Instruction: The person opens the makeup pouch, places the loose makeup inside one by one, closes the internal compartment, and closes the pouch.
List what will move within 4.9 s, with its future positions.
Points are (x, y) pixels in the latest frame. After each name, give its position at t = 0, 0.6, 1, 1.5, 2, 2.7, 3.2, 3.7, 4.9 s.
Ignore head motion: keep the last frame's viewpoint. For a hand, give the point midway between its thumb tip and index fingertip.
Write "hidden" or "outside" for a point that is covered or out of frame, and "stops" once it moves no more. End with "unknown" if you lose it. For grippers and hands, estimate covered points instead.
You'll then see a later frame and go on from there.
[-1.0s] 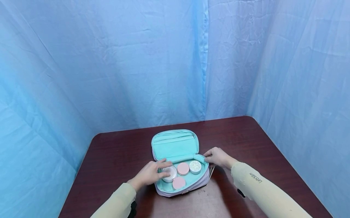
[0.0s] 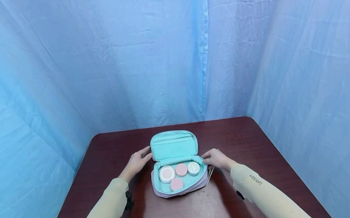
left hand: (152, 149) (149, 146) (149, 145) (147, 142) (147, 141) (146, 137) (146, 137) (146, 138) (147, 142)
right hand: (202, 161) (200, 162) (199, 162) (199, 162) (199, 162) (202, 153) (202, 141) (198, 139) (195, 140)

